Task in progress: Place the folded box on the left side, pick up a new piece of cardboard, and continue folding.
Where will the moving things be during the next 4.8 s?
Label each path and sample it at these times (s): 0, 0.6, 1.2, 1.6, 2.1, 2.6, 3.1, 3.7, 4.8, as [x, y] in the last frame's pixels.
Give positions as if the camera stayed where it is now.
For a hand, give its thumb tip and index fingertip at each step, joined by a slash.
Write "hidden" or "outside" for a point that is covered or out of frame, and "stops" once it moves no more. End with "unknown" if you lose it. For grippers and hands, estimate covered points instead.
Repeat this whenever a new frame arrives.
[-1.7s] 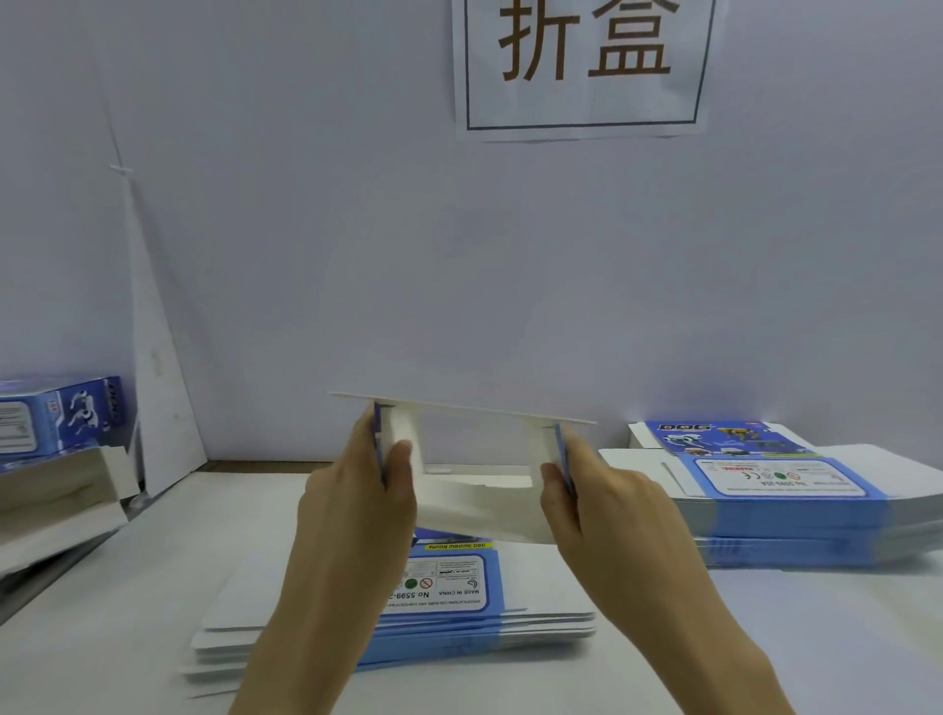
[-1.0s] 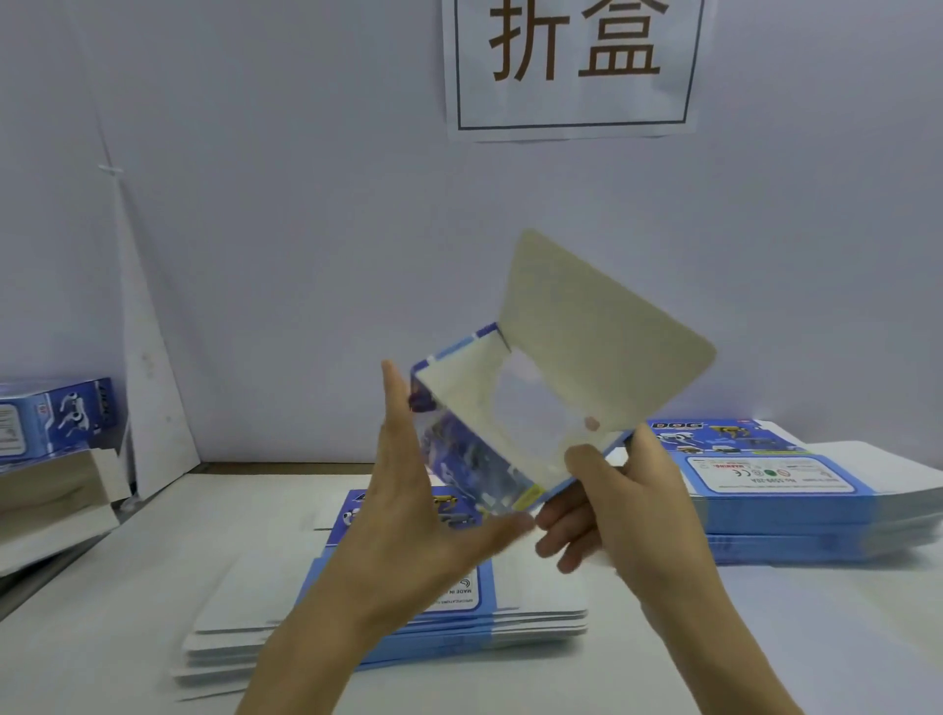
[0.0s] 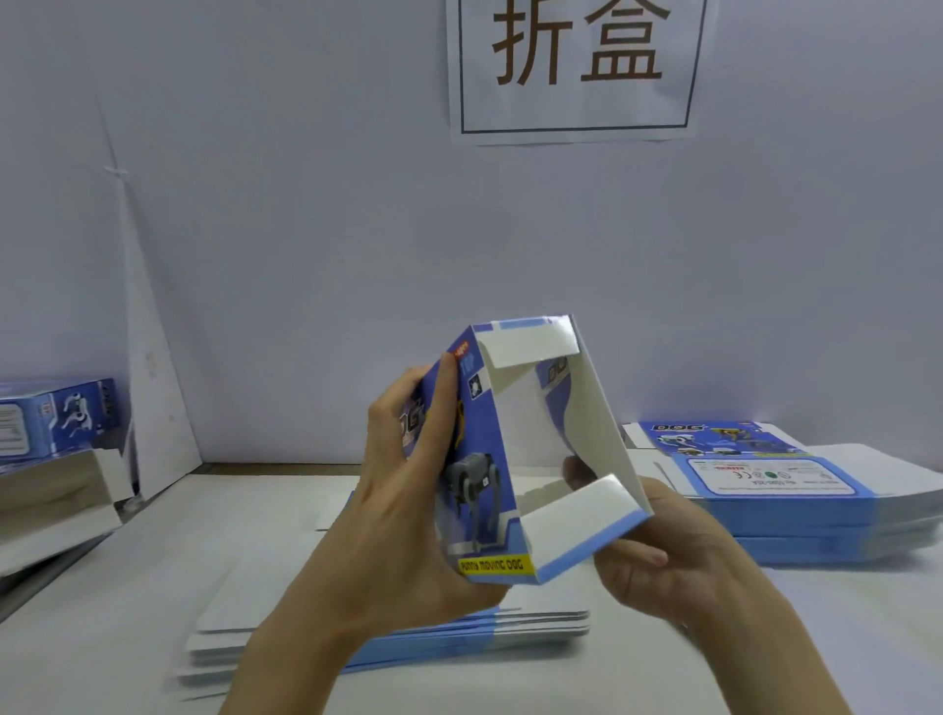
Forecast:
blue robot dog toy box: [508, 450] [467, 456] [452, 470] [446, 457] [448, 461] [450, 466] [451, 461] [446, 461] [465, 477]
left hand: [555, 537]/[468, 346] [517, 575]/[466, 364] [489, 561]/[459, 384] [491, 554]/[430, 364] [498, 564]/[450, 369] [518, 544]/[463, 375] [526, 545]/[467, 374] [521, 550]/[471, 369] [555, 582]/[513, 381]
right hand: [650, 528]/[588, 476] [689, 394]/[688, 353] [627, 409]/[578, 409] [612, 419]/[580, 428] [626, 403]/[595, 406] [568, 421]/[547, 372] [547, 444]/[538, 362] [501, 489]/[518, 362] [532, 504]/[536, 352]

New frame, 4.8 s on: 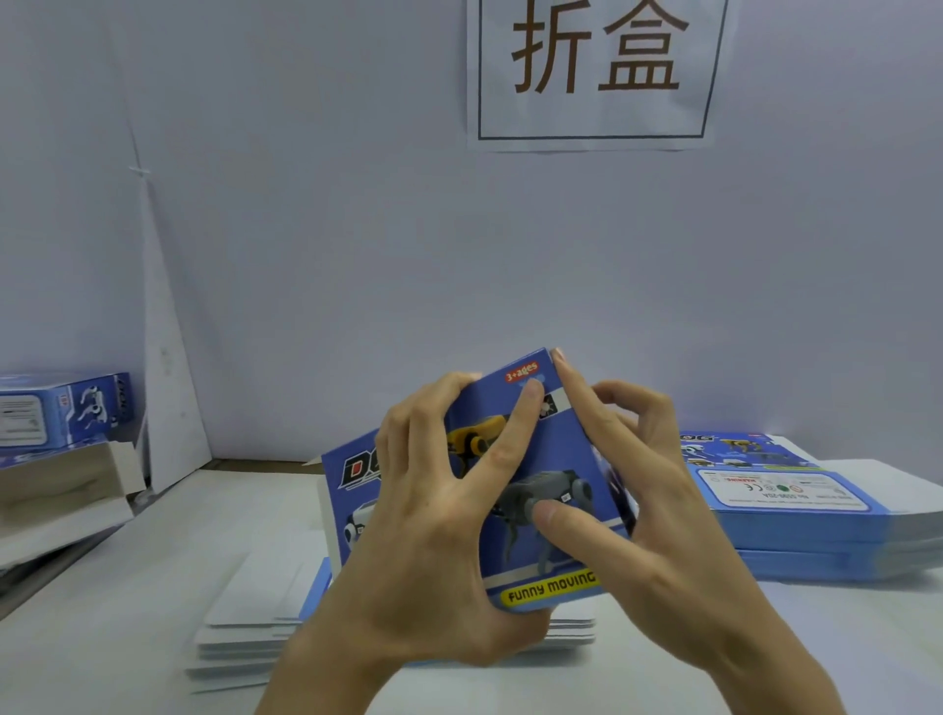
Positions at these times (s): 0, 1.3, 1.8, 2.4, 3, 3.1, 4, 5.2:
blue robot dog toy box: [479, 479] [549, 415] [556, 418] [536, 398] [545, 454] [552, 456] [493, 369] [490, 406]
left hand: [566, 588]/[528, 386] [526, 484]/[449, 347] [486, 454]/[480, 399] [553, 507]/[452, 346] [540, 513]/[464, 375] [543, 510]/[468, 374] [445, 430]/[427, 410] [444, 431]/[465, 417]
right hand: [545, 508]/[554, 358] [586, 518]/[637, 322] [590, 436]/[638, 325] [585, 498]/[650, 311] [561, 528]/[625, 338] [574, 500]/[629, 342] [593, 435]/[579, 428] [573, 462]/[604, 368]

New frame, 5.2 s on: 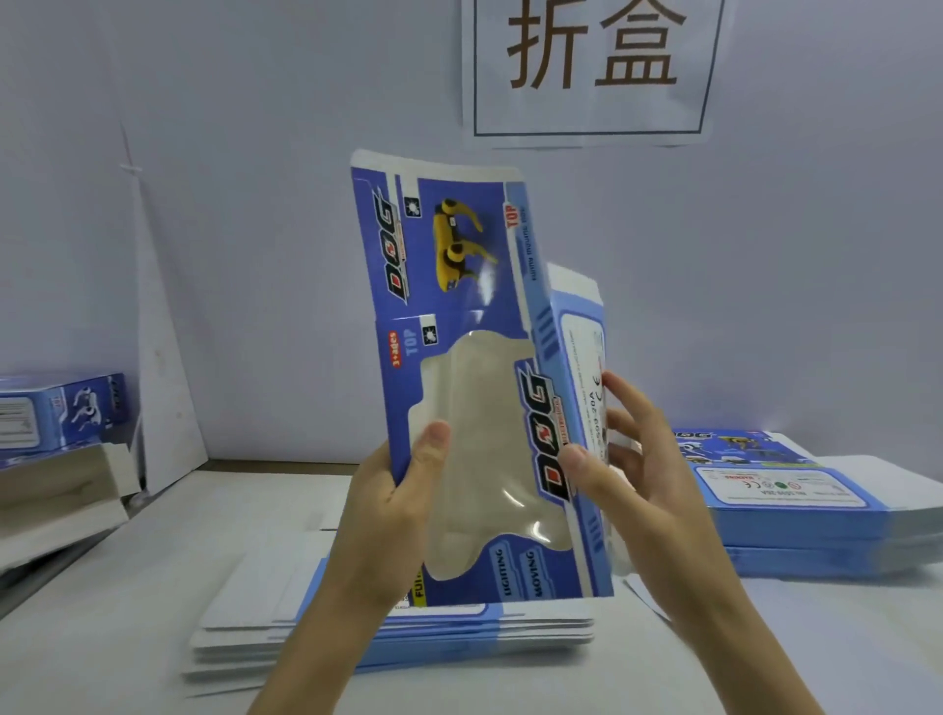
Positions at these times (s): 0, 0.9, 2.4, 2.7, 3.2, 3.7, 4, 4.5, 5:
blue robot dog toy box: [486, 405] [530, 418] [509, 503] [513, 512] [512, 519] [512, 509] [509, 508] [506, 504] [501, 515]
left hand: [440, 432]/[461, 417] [486, 447]/[441, 373] [423, 432]/[439, 447] [450, 418]/[460, 451] [432, 431]/[456, 434] [434, 434]/[450, 450] [437, 432]/[455, 454] [411, 457]/[428, 495] [389, 427]/[414, 391]
right hand: [571, 463]/[601, 366] [520, 465]/[611, 376] [617, 429]/[595, 478] [599, 428]/[606, 488] [606, 465]/[590, 470] [600, 429]/[635, 380] [593, 456]/[590, 433] [592, 460]/[592, 433] [586, 460]/[570, 464]

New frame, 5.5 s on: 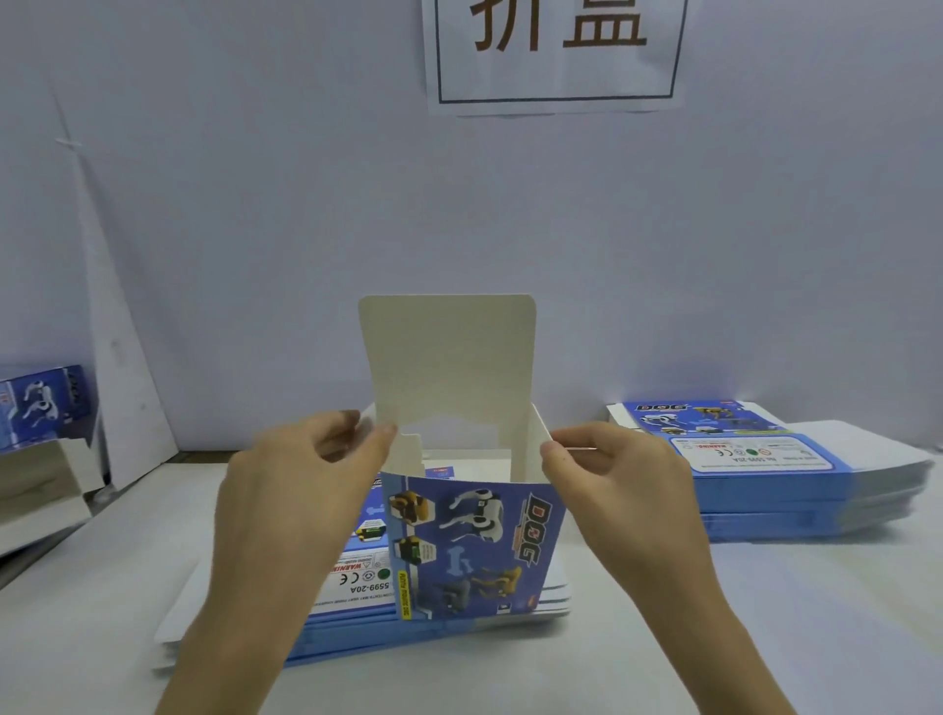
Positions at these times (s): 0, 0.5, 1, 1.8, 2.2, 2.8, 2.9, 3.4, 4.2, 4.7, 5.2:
blue robot dog toy box: [464, 486] [498, 475] [499, 448] [508, 443] [514, 440] [508, 461] [507, 455] [440, 397] [467, 430] [491, 396] outside
left hand: [386, 409]/[361, 403] [460, 434]/[360, 355] [539, 559]/[423, 399] unknown
right hand: [546, 442]/[535, 446] [582, 450]/[610, 403] [566, 414]/[573, 426] unknown

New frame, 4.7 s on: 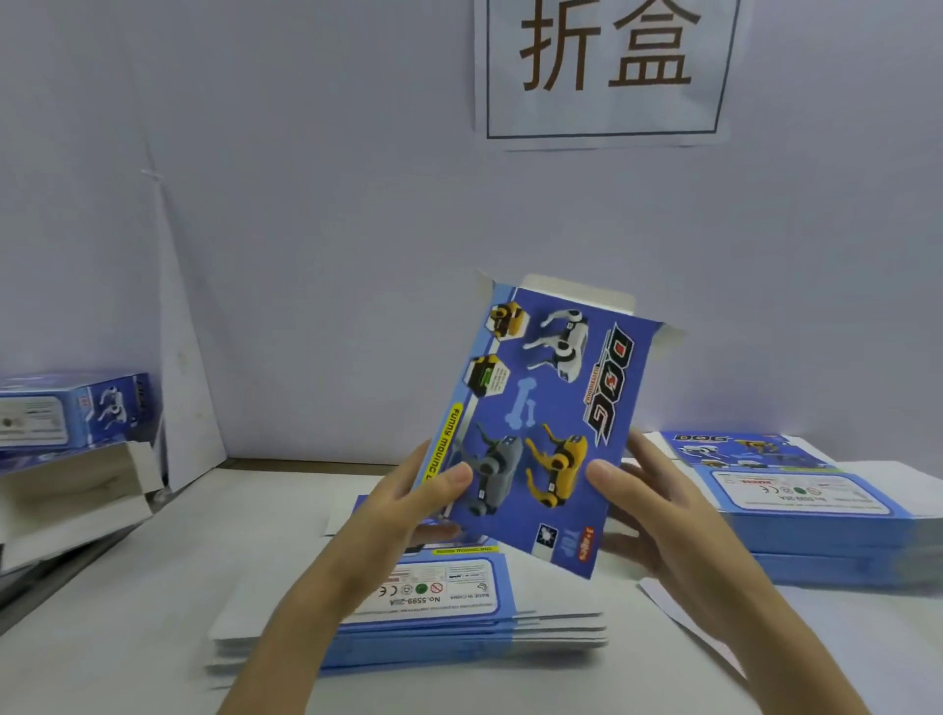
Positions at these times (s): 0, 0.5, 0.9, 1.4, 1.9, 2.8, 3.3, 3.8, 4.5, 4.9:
blue robot dog toy box: [538, 425] outside outside hidden hidden hidden hidden hidden hidden hidden
blue robot dog box blank: [420, 582] [420, 582] [420, 582] [420, 582] [483, 640] [493, 660] [483, 673] [519, 480] [587, 496] [544, 502]
left hand: [469, 470]/[477, 436] [12, 279]/[23, 295] [424, 500]/[399, 468] [424, 531]/[386, 495] [483, 568]/[433, 523] [456, 566]/[438, 545] [456, 540]/[433, 512] [398, 425]/[404, 430] [520, 471]/[521, 432] [461, 469]/[457, 453]
right hand: [568, 487]/[582, 419] [578, 517]/[574, 458] [506, 566]/[509, 532] [529, 582]/[540, 561] [552, 594]/[574, 608] [554, 586]/[563, 615] [552, 578]/[546, 580] [574, 460]/[579, 442] [583, 453]/[568, 461] [604, 462]/[596, 488]

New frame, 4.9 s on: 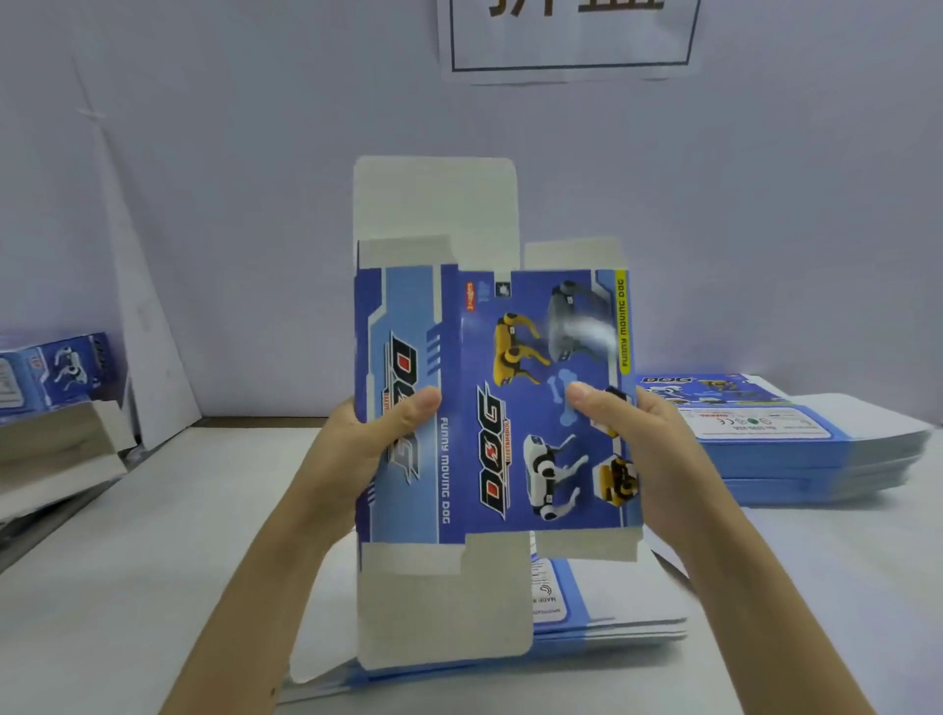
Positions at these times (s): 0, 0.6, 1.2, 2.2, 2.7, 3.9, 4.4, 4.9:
blue robot dog box blank: [494, 405] [498, 396] [498, 409] [525, 365] [521, 386] [507, 405] [504, 368] [489, 398]
left hand: [428, 401]/[426, 392] [429, 385]/[410, 367] [434, 383]/[416, 366] [447, 483]/[440, 379] [462, 486]/[446, 372] [518, 484]/[486, 362] [494, 456]/[435, 307] [372, 305]/[463, 330]
right hand: [566, 391]/[558, 415] [571, 376]/[565, 399] [566, 377]/[563, 405] [675, 333]/[545, 321] [608, 352]/[558, 340] [600, 363]/[577, 353] [596, 367]/[579, 383] [555, 440]/[551, 325]

